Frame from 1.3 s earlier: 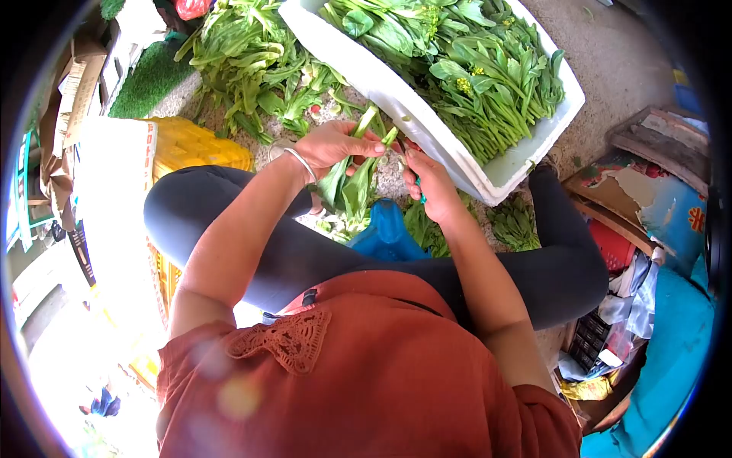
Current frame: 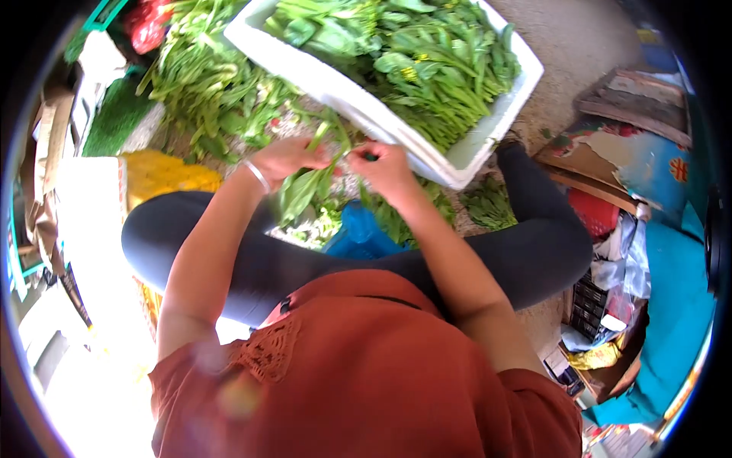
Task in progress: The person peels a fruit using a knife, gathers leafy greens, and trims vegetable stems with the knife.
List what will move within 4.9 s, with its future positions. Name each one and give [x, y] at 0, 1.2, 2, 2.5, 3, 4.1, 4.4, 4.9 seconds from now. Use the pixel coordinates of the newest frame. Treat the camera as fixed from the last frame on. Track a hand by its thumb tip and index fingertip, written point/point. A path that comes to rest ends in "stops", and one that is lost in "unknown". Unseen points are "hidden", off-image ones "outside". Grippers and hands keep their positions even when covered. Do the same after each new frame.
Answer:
small knife with green handle: hidden [472, 131] hidden hidden [479, 100] [373, 176] [362, 152] [374, 147]
bunch of leafy greens: [307, 177] [315, 151] [306, 180] [303, 158] [299, 150] [304, 180] [306, 185] [313, 175]
leafy green stalk: hidden [401, 140] [340, 174] hidden hidden hidden hidden hidden
leafy stalk with yellow flowers: hidden hidden hidden hidden [433, 74] [340, 162] hidden hidden
left hand: [330, 158]/[328, 158] [363, 166]/[393, 138] [335, 178]/[330, 177] [310, 122]/[320, 118] [324, 121]/[320, 124] [333, 164]/[329, 165] [332, 166]/[325, 166] [330, 162]/[323, 159]
right hand: [349, 159]/[352, 160] [448, 143]/[446, 143] [363, 156]/[361, 174] [418, 128]/[416, 124] [463, 107]/[468, 105] [366, 152]/[352, 147] [348, 160]/[346, 167] [356, 154]/[356, 161]

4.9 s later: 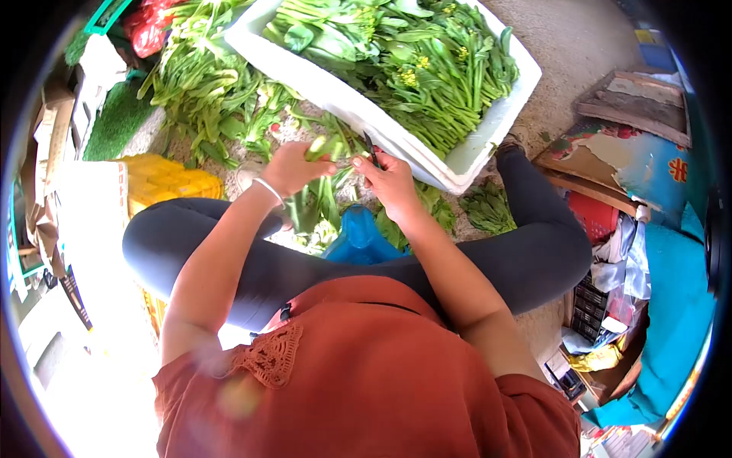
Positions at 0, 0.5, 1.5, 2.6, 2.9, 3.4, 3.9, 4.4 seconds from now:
small knife with green handle: [373, 152] [465, 97] [377, 172] [473, 96] [477, 97] [417, 124] [426, 120] hidden
bunch of leafy greens: [313, 181] [306, 159] [311, 182] [317, 155] [316, 153] [315, 152] [314, 167] [307, 171]
leafy green stalk: hidden [467, 71] [339, 173] hidden hidden hidden hidden hidden
leafy green stalk: hidden hidden hidden [463, 70] [465, 70] [390, 100] [423, 89] [332, 144]
left hand: [330, 168]/[322, 165] [321, 137]/[305, 122] [344, 162]/[330, 174] [329, 148]/[318, 135] [331, 149]/[321, 134] [329, 160]/[350, 132] [335, 155]/[324, 152] [332, 150]/[329, 150]
right hand: [355, 160]/[356, 167] [457, 98]/[463, 94] [369, 146]/[352, 150] [461, 90]/[470, 89] [463, 90]/[474, 88] [394, 132]/[392, 127] [405, 117]/[404, 124] [344, 141]/[338, 130]

